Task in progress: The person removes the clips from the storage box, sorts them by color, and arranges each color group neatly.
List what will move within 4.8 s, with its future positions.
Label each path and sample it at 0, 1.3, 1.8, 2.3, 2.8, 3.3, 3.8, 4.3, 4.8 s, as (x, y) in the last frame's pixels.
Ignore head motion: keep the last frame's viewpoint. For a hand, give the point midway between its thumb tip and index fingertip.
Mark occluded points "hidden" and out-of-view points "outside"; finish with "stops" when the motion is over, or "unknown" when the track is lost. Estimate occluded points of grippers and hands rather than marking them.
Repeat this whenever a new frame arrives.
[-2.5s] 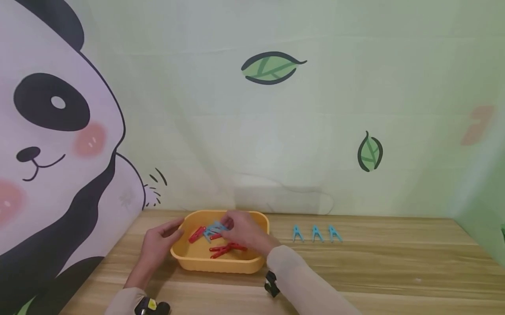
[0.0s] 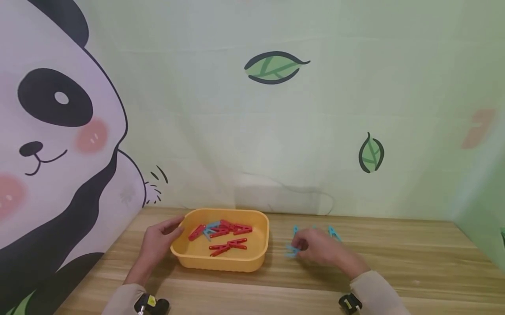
right hand: (288, 245) (292, 242) (292, 242) (292, 241) (292, 240) (292, 239) (276, 223) (242, 220) (220, 224)

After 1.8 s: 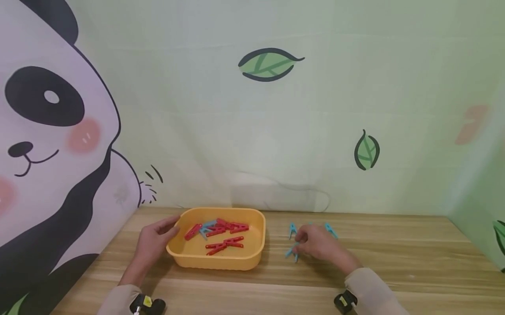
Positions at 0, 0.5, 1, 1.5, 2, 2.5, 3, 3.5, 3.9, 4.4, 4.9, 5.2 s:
right hand: (289, 239) (288, 238) (289, 238) (289, 236) (273, 221) (238, 219) (217, 223) (211, 224) (208, 225) (206, 227) (208, 232) (206, 232)

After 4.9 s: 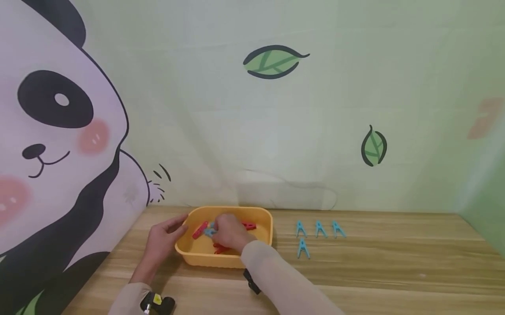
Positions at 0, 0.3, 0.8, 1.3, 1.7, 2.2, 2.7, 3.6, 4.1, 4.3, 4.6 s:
blue plastic clip: (210, 232) (207, 235) (205, 235) (215, 225) (229, 220) (254, 218) (277, 224) (310, 235) (320, 246) stops
right hand: (215, 230) (213, 231) (212, 229) (220, 223) (234, 219) (256, 219) (276, 223) (306, 234) (316, 244) stops

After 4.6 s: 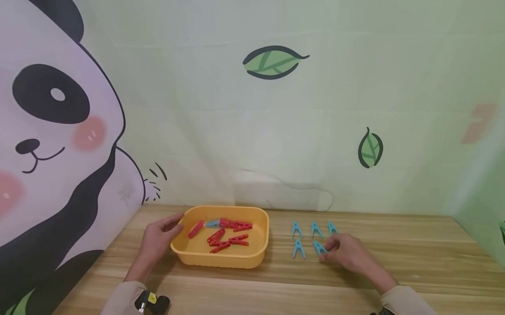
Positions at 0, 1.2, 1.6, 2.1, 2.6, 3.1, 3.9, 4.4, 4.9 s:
right hand: (314, 247) (314, 245) (314, 245) (309, 231) (282, 218) (256, 215) (226, 216) (220, 216) (216, 216)

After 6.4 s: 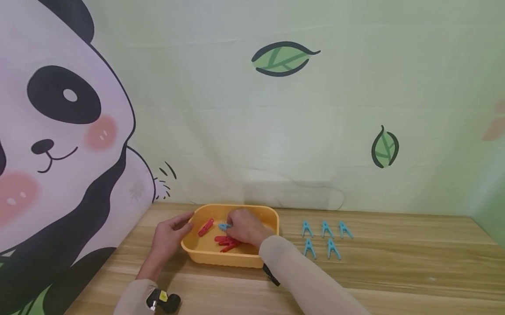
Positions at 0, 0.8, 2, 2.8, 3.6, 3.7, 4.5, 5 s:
blue plastic clip: (225, 227) (226, 214) (273, 222) (310, 229) (345, 234) (348, 235) (354, 249) (354, 248)
right hand: (225, 224) (227, 213) (271, 222) (302, 225) (335, 231) (338, 232) (345, 244) (343, 244)

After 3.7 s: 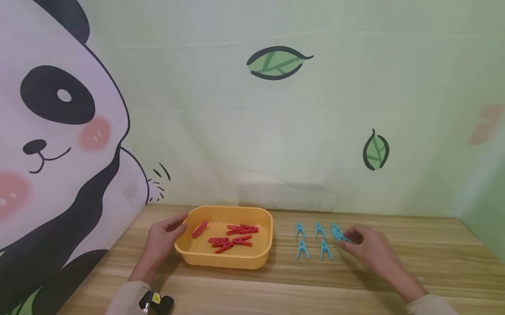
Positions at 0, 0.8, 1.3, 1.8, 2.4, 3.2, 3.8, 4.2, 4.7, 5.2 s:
blue plastic clip: (340, 235) (345, 249) stops
red plastic clip: (242, 241) (242, 241) (242, 241) (242, 241) (242, 241) (242, 241) (242, 241) (239, 240) (238, 241) (240, 230)
right hand: (330, 234) (337, 245) (336, 245) (335, 244) (319, 227) (256, 217) (237, 228) (237, 233) (238, 235) (237, 228)

